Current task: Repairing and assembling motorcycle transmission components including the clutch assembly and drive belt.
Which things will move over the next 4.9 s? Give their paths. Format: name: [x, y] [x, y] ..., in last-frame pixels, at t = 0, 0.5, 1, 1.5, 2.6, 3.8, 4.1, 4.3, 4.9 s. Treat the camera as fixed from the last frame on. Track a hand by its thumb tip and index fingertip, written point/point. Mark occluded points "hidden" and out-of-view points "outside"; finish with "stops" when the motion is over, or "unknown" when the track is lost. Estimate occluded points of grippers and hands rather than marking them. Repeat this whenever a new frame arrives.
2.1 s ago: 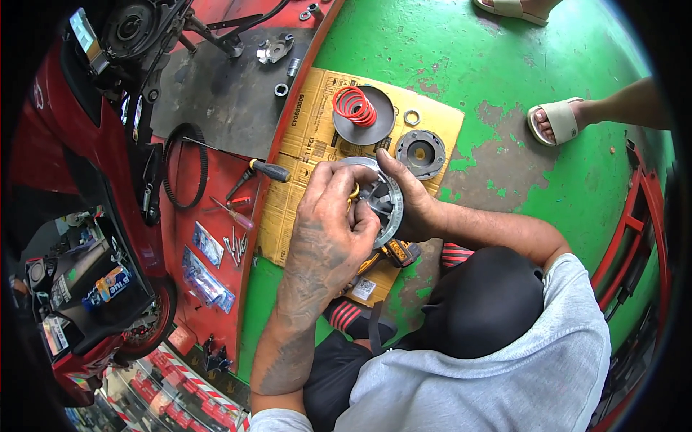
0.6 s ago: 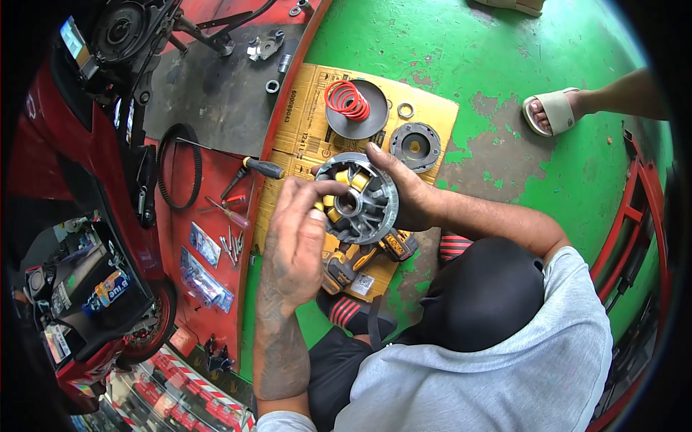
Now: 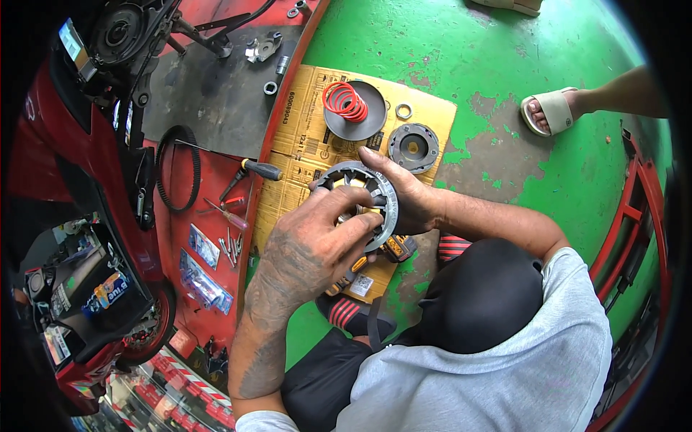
round metal variator pulley: [360, 202] [357, 172] [346, 200] [378, 180] [385, 131] [385, 154] [383, 156] [379, 155] [371, 165]
yellow roller weight: [365, 172] [371, 163] [351, 192] [389, 169] [400, 123] hidden hidden hidden hidden
yellow roller weight: hidden [344, 199] [339, 220] [382, 202] [386, 153] hidden hidden hidden hidden
silver ramp plate: [263, 48] [263, 48] [263, 48] [263, 48] [314, 132] [374, 166] [378, 161] [375, 159] [368, 169]
left hand: [350, 241]/[370, 216] [353, 209]/[334, 173] [345, 227]/[328, 207] [279, 102]/[266, 89] [270, 136]/[274, 100] [332, 160]/[339, 137] [355, 174]/[344, 148] [375, 197]/[370, 169] [365, 202]/[355, 179]
right hand: [364, 144]/[322, 190] [392, 128]/[332, 135] [364, 162]/[322, 172] [401, 134]/[348, 157] [417, 90]/[362, 108] [418, 111]/[352, 125] [419, 115]/[352, 125] [418, 117]/[352, 126] [402, 128]/[345, 135]

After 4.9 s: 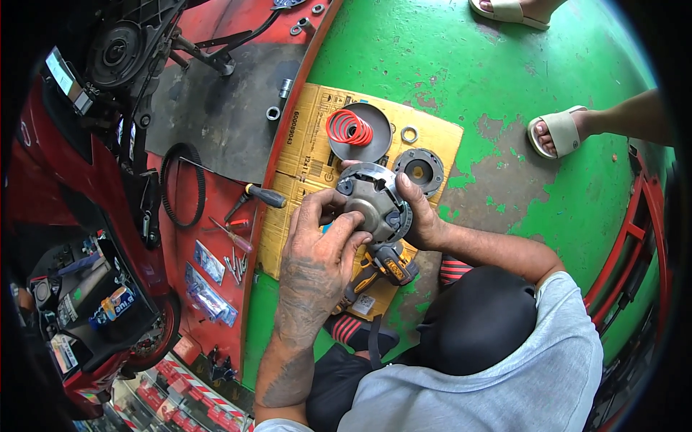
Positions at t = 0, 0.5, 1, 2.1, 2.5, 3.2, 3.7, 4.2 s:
round metal variator pulley: [374, 202] [376, 206] [372, 211] [372, 210] [409, 173] [412, 157] [373, 168] [366, 183]
steel bushing sleeve: [306, 25] [306, 25] [306, 25] [306, 25] [306, 25] [271, 81] [352, 185] [345, 202]
left hand: [366, 239]/[358, 218] [365, 244]/[357, 221] [363, 242]/[357, 221] [348, 207]/[355, 181] [359, 85]/[363, 78] [244, 84]/[271, 73] [350, 198]/[334, 179] [340, 218]/[333, 202]
right hand: [406, 167]/[348, 168] [406, 171]/[345, 171] [396, 173]/[341, 179] [421, 186]/[370, 195] [457, 163]/[400, 157] [465, 145]/[402, 138] [417, 160]/[379, 155] [390, 182]/[378, 180]

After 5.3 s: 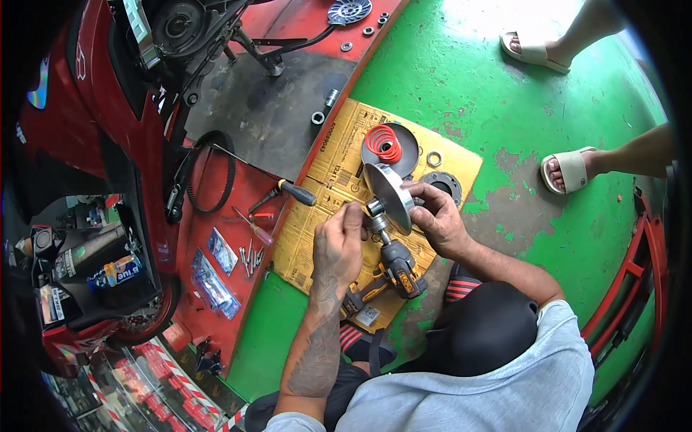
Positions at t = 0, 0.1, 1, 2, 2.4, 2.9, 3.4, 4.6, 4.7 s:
round metal variator pulley: [388, 198] [389, 197] [271, 85] [190, 32] [182, 32] hidden hidden hidden hidden
yellow and black impact wrench: [389, 276] [389, 276] [389, 276] [389, 276] [389, 276] [389, 276] [389, 276] [324, 278] [320, 281]
left hand: [359, 203]/[360, 205] [366, 210]/[363, 206] [285, 98]/[305, 96] [193, 33]/[214, 23] [184, 32]/[201, 21] [181, 30]/[195, 20] [450, 237]/[425, 197] [323, 294]/[317, 266] [338, 280]/[334, 255]
right hand: [413, 210]/[397, 196] [414, 214]/[399, 195] [282, 63]/[292, 71] [167, 17]/[194, 14] [179, 3]/[201, 2] [396, 118]/[388, 125] [430, 176]/[403, 197] [442, 219]/[435, 168] [442, 219]/[436, 168]

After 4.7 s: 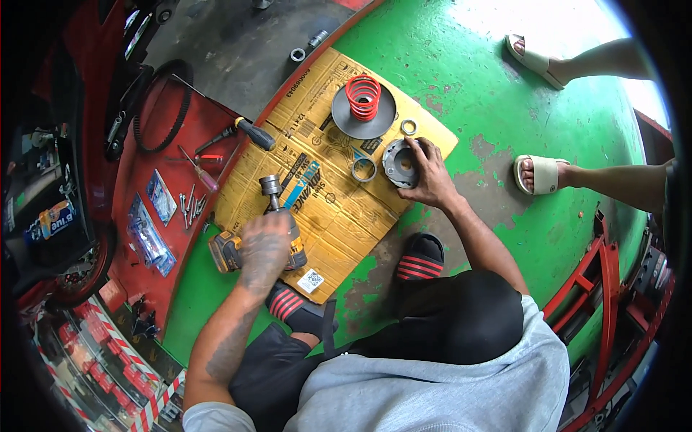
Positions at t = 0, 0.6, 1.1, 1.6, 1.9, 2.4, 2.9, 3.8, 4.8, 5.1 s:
gray round clutch assembly: [403, 163] [417, 145] [257, 143] [242, 193] [266, 189] [361, 88] [360, 97] [368, 179] [363, 189] [358, 184]
driven pulley with red spring: [363, 107] [363, 107] [363, 107] [363, 107] [363, 107] [363, 107] [363, 107] [350, 189] [348, 178] hidden
metal spring seat collar: [363, 170] [352, 155] [343, 144] [365, 97] [363, 102] hidden hidden hidden hidden hidden
left hand: [284, 240]/[282, 212] [338, 170]/[334, 147] [212, 151]/[236, 124] [195, 213]/[224, 172] [216, 197]/[244, 166] [325, 80]/[338, 83] [335, 93]/[326, 106] [356, 166]/[343, 149] [341, 160]/[329, 151] [318, 174]/[327, 167]
right hand: [404, 191]/[409, 137] [426, 150]/[417, 120] [345, 158]/[341, 135] [361, 124]/[345, 90] [356, 119]/[342, 87] [393, 70]/[379, 56] [379, 74]/[373, 79] [380, 191]/[395, 164] [358, 144]/[366, 148] [341, 141]/[346, 151]

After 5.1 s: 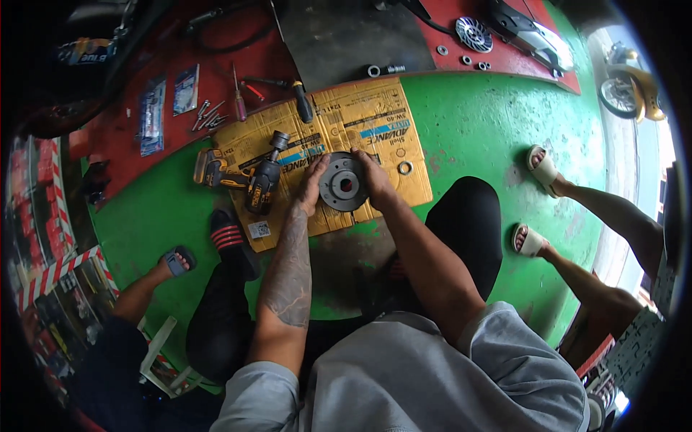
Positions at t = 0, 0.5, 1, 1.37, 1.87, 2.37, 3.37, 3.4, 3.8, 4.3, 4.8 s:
gray round clutch assembly: [345, 183] [359, 157] [364, 161] [366, 161] [358, 159] stops
left hand: [323, 157]/[329, 154] [328, 135]/[329, 137] [340, 138]/[336, 134] [343, 144]/[340, 140] [328, 137]/[331, 135] [323, 143]/[324, 151] [324, 157]/[328, 157] stops
right hand: [355, 146]/[351, 152] [356, 121]/[362, 122] [362, 118]/[368, 127] [367, 124]/[377, 141] [352, 119]/[365, 137] [355, 118]/[360, 125] [366, 132]/[367, 137] [366, 131]/[368, 136] [367, 133]/[370, 137] stops

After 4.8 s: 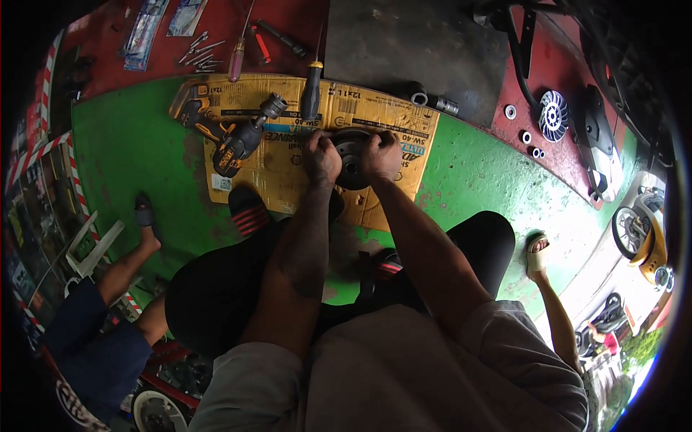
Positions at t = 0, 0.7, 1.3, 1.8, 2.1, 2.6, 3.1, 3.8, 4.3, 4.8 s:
left hand: [322, 135]/[328, 134] [328, 123]/[334, 124] [328, 123]/[334, 125] [333, 122]/[336, 118] [334, 123]/[335, 117] [337, 124]/[338, 116] [324, 137]/[331, 138] [325, 136]/[331, 137] [325, 136]/[330, 138] [370, 208]/[372, 198]
right hand: [374, 137]/[375, 138] [381, 141]/[383, 142] [378, 140]/[383, 143] [344, 115]/[351, 128] [337, 126]/[344, 127] [338, 123]/[345, 132] [342, 124]/[350, 133] [336, 128]/[346, 132] [328, 130]/[340, 134] [326, 129]/[338, 135]

